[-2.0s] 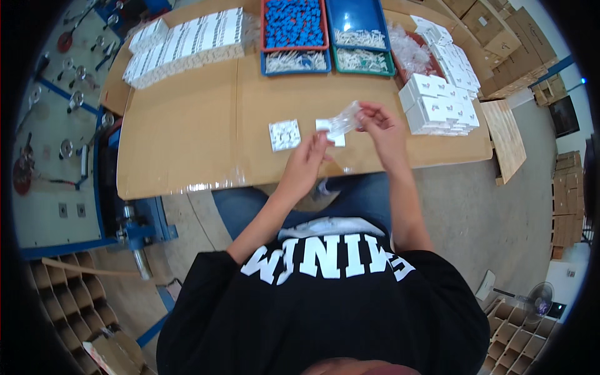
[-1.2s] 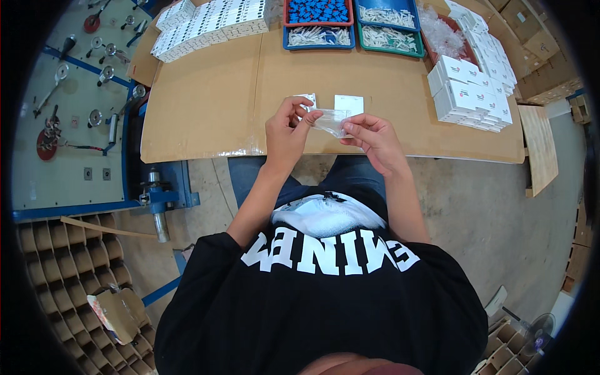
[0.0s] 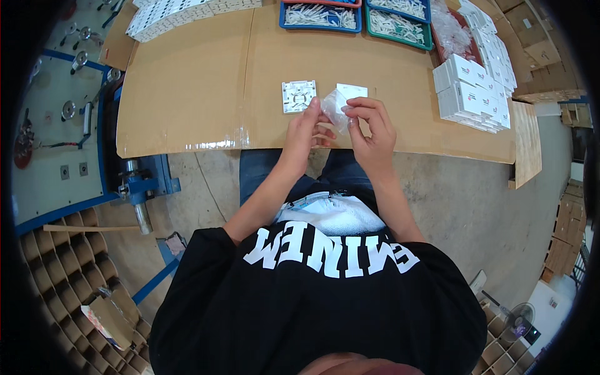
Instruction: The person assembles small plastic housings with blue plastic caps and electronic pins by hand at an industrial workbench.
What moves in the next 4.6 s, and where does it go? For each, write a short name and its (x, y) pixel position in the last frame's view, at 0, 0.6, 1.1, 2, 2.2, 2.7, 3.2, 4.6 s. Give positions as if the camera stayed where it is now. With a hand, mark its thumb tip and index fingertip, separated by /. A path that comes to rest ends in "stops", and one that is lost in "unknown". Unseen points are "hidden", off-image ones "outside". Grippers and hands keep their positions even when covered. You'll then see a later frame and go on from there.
small clear zip bag: (335, 109) (338, 108) (336, 113) (329, 130) stops
small white plastic pin: hidden hidden hidden hidden hidden hidden (393, 24) (332, 118)
left hand: (321, 107)/(330, 121) (318, 103)/(332, 103) (317, 106)/(331, 101) (324, 113)/(343, 123) stops
right hand: (351, 119)/(352, 110) (354, 110)/(355, 103) (347, 125)/(340, 116) (388, 57)/(385, 56) (400, 29)/(399, 27) (391, 27)/(393, 24) (392, 24)/(393, 23) (343, 120)/(338, 116)

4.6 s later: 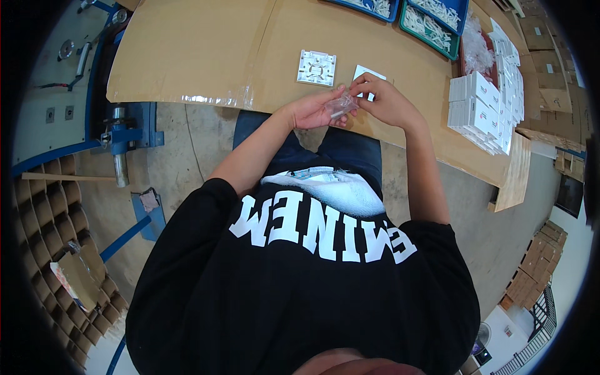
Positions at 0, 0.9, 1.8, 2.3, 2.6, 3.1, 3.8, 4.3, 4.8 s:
small white plastic pin: (346, 97) (334, 117) (330, 119) (332, 119) (333, 120) (332, 118) stops
small white plastic pin: hidden hidden hidden hidden hidden outside (353, 91) (347, 97) (351, 94)
right hand: (357, 101)/(352, 96) (339, 101)/(338, 104) (437, 13)/(437, 10) (420, 4)/(419, 2) (420, 4)/(419, 1) outside (359, 94)/(359, 90) (349, 107)/(347, 104) (354, 99)/(356, 95)

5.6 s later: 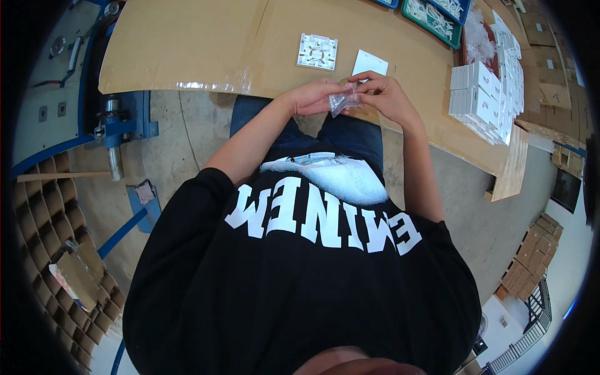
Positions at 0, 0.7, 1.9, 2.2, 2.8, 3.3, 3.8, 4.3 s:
small clear zip bag: (342, 101) (339, 105) (359, 92) (365, 91) (367, 91) (363, 93) (358, 95) (366, 93)
left hand: (348, 82)/(358, 94) (348, 86)/(358, 97) (351, 82)/(362, 85) (355, 87)/(363, 90) (356, 84)/(357, 87) (352, 83)/(355, 80) (349, 82)/(353, 80) (355, 90)/(359, 86)
right hand: (360, 97)/(355, 95) (353, 105)/(347, 109) (374, 90)/(360, 86) (379, 90)/(366, 86) (381, 89)/(370, 87) (379, 91)/(365, 85) (373, 97)/(358, 93) (380, 92)/(370, 84)

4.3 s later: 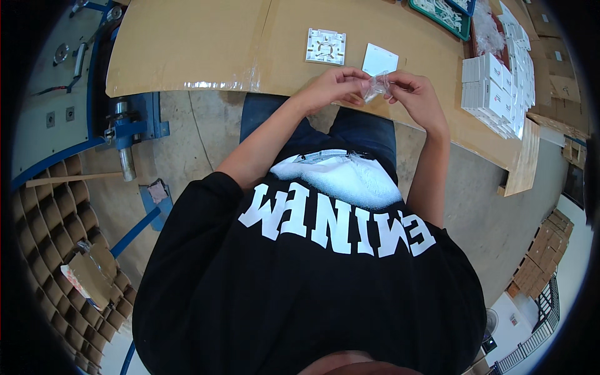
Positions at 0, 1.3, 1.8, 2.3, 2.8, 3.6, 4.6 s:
small clear zip bag: (377, 87) (381, 89) (369, 84) (368, 84) (361, 95) (353, 88) (350, 85)
small white plastic pin: hidden hidden hidden hidden hidden outside (356, 76)
left hand: (366, 85)/(370, 81) (371, 91)/(372, 90) (379, 97)/(380, 65) (362, 62)/(382, 82) (359, 56)/(383, 79) (350, 63)/(373, 85) (346, 59)/(368, 79)
right hand: (391, 86)/(381, 78) (399, 90)/(388, 79) (384, 83)/(379, 79) (378, 77)/(378, 77) (369, 78)/(362, 79) outside (368, 78)/(365, 73)

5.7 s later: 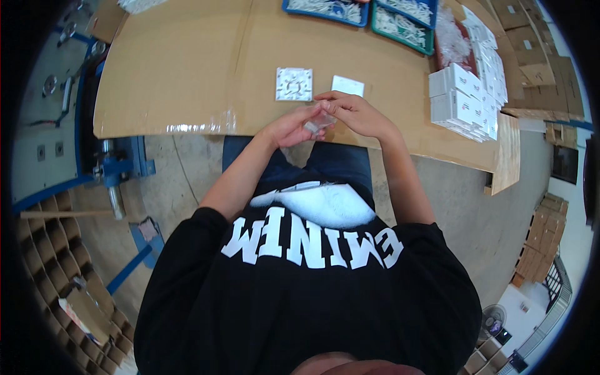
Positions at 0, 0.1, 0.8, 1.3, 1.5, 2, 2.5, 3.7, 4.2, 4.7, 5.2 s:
small white plastic pin: hidden hidden hidden hidden (403, 3) (359, 69) (332, 102) hidden hidden hidden hidden
thin white plastic pin: hidden hidden hidden hidden hidden hidden hidden hidden (392, 32) (414, 33) (353, 74)
right hand: (325, 105)/(319, 113) (336, 96)/(330, 100) (401, 13)/(402, 13) (395, 4)/(396, 4) (401, 4)/(403, 5) (363, 68)/(359, 65) (335, 104)/(333, 99) (359, 69)/(355, 69) (392, 31)/(393, 29) (408, 32)/(406, 31) (369, 76)/(364, 71)

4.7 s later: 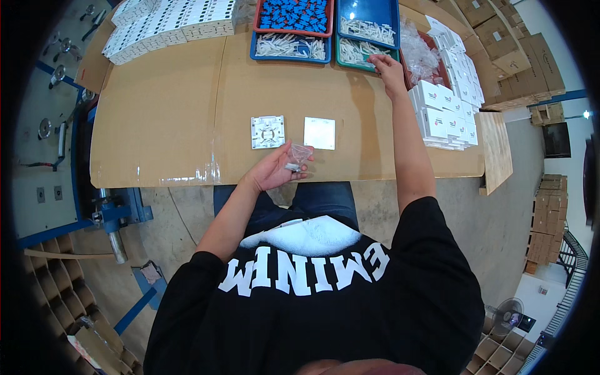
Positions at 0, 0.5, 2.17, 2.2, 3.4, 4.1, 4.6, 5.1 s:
small clear zip bag: (297, 157) (299, 156) (299, 144) (299, 145) (294, 155) (291, 155) (284, 157) (282, 166)
thin white plastic pin: (377, 57) (321, 112) hidden hidden hidden hidden hidden hidden
left hand: (288, 139)/(312, 149) (288, 139)/(311, 147) (288, 139)/(287, 132) (288, 139)/(287, 131) (288, 147)/(287, 147) (274, 148)/(280, 143) (269, 145)/(273, 141) (285, 178)/(283, 149)
right hand: (371, 57)/(369, 57) (336, 112)/(331, 108) (315, 138)/(314, 130) (316, 137)/(314, 131) (305, 144)/(305, 143) (303, 160)/(304, 153) (298, 162)/(295, 153) (293, 176)/(284, 156)

